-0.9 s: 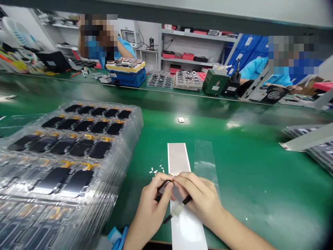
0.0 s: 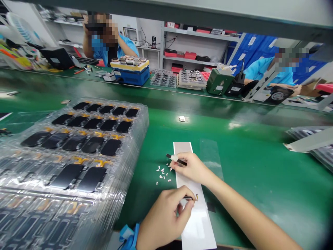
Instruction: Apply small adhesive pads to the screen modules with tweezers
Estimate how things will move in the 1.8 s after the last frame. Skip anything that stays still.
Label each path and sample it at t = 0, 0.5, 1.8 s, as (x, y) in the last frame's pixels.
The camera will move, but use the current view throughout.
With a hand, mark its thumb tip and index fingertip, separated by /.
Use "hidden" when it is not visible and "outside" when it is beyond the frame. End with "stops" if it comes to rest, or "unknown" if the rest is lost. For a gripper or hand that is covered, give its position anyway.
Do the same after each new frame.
black tweezers with tape wrap: (179, 161) (198, 170) (198, 179)
small screen module with orange flex cable: (188, 199) (172, 187) (176, 186)
left hand: (190, 201)/(194, 206) (176, 182)/(175, 184) (177, 182)/(176, 185)
right hand: (173, 166)/(172, 170) (179, 176)/(182, 180) (180, 182)/(181, 188)

